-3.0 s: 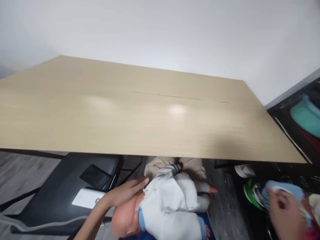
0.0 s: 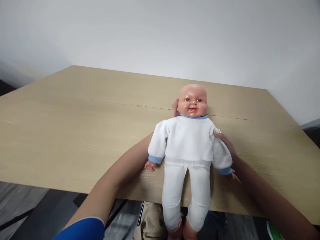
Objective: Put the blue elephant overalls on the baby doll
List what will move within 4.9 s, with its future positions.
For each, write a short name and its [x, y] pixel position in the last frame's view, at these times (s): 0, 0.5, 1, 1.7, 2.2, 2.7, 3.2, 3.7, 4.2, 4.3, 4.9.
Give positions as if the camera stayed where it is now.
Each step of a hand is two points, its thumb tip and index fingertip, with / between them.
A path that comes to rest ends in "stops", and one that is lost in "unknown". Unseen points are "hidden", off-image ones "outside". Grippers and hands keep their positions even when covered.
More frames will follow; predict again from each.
baby doll in white outfit: [189, 143] [186, 130] [184, 120] stops

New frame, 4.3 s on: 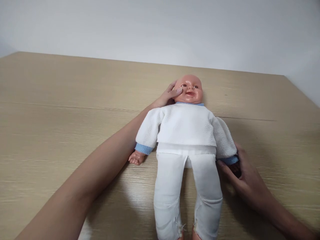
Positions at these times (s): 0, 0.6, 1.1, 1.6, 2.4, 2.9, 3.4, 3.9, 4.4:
baby doll in white outfit: [186, 131] [187, 131] [187, 132] [188, 131] [197, 140] stops
left hand: [180, 88]/[184, 80] [181, 88]/[184, 81] [182, 88]/[184, 83] [182, 88]/[185, 82] [144, 123]/[143, 125] outside outside unknown
right hand: [219, 161]/[222, 143] [219, 161]/[221, 143] [218, 160]/[221, 143] [218, 157]/[221, 140] outside unknown

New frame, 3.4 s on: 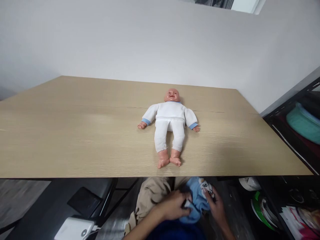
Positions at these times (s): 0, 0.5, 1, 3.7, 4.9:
blue elephant overalls: [197, 199] [180, 169] [160, 124] [162, 100] [165, 112]
left hand: [191, 221]/[191, 208] [177, 194]/[185, 153] [164, 122]/[161, 117] [155, 116]/[157, 113] [161, 118]/[160, 125]
right hand: [204, 190]/[202, 189] [190, 186]/[193, 185] [170, 122]/[173, 117] unknown

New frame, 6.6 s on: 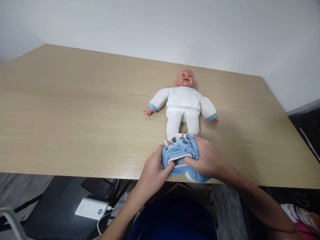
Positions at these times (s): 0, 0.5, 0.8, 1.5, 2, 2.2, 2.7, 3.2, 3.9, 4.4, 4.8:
blue elephant overalls: [182, 155] [179, 156] [178, 152] [181, 139] [185, 140] [188, 140] [189, 138] [193, 141] [194, 140] [195, 142] [196, 142]
left hand: [172, 160]/[170, 156] [170, 159]/[169, 156] [168, 155]/[165, 147] [168, 139]/[170, 136] [176, 128]/[172, 117] [191, 129]/[182, 127] [200, 128]/[195, 127] [193, 145]/[190, 139] [193, 140]/[192, 141] [188, 148]/[188, 145] [191, 146]/[193, 143]
right hand: [187, 156]/[187, 150] [182, 157]/[180, 147] [182, 156]/[180, 145] [183, 147]/[180, 129] [194, 131]/[190, 128] [196, 129]/[194, 126] [200, 135]/[194, 132] [207, 138]/[202, 134] [207, 139]/[200, 139] [208, 137]/[203, 138] [223, 161]/[198, 146]

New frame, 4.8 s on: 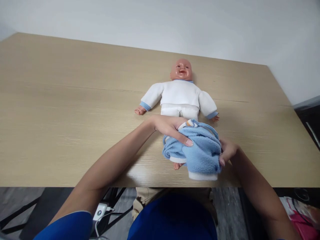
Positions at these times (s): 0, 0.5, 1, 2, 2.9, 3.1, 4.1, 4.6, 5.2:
blue elephant overalls: [195, 147] [193, 141] [194, 138] [193, 141] [192, 161] [190, 159] [184, 147] [179, 136] [179, 137]
left hand: [188, 154]/[191, 148] [187, 155]/[188, 150] [197, 145]/[187, 146] [197, 136]/[194, 136] [182, 158]/[190, 143] [184, 159]/[191, 141] [180, 158]/[179, 137] [166, 129]/[164, 126] [163, 122]/[163, 119]
right hand: [225, 168]/[197, 149] [213, 157]/[197, 146] [206, 133]/[196, 123] [201, 132]/[199, 131] [197, 166]/[198, 154] [195, 162]/[195, 152] [199, 151]/[200, 146] [197, 124]/[196, 125] [194, 120]/[191, 121]

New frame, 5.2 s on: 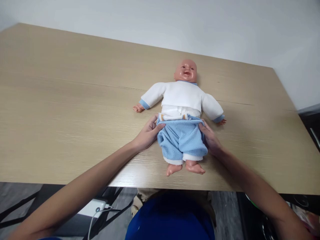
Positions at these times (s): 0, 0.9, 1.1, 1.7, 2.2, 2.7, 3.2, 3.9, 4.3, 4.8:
blue elephant overalls: [182, 139] [181, 138] [181, 138] [181, 128] [181, 127] [181, 130] [179, 130] [181, 129] stops
left hand: [167, 123]/[166, 119] [169, 122]/[173, 113] [168, 124]/[172, 116] [172, 109]/[166, 111] [180, 106]/[172, 107] [170, 110]/[168, 113] [167, 108]/[166, 112] [168, 109]/[165, 110] [165, 109]/[162, 110] [177, 104]/[168, 107]
right hand: [198, 122]/[194, 123] [198, 121]/[192, 119] [198, 123]/[198, 122] [199, 114]/[201, 114] [193, 109]/[198, 112] [201, 106]/[193, 108] [201, 108]/[196, 112] [199, 113]/[199, 116] [201, 109]/[197, 110] [199, 108]/[201, 112]

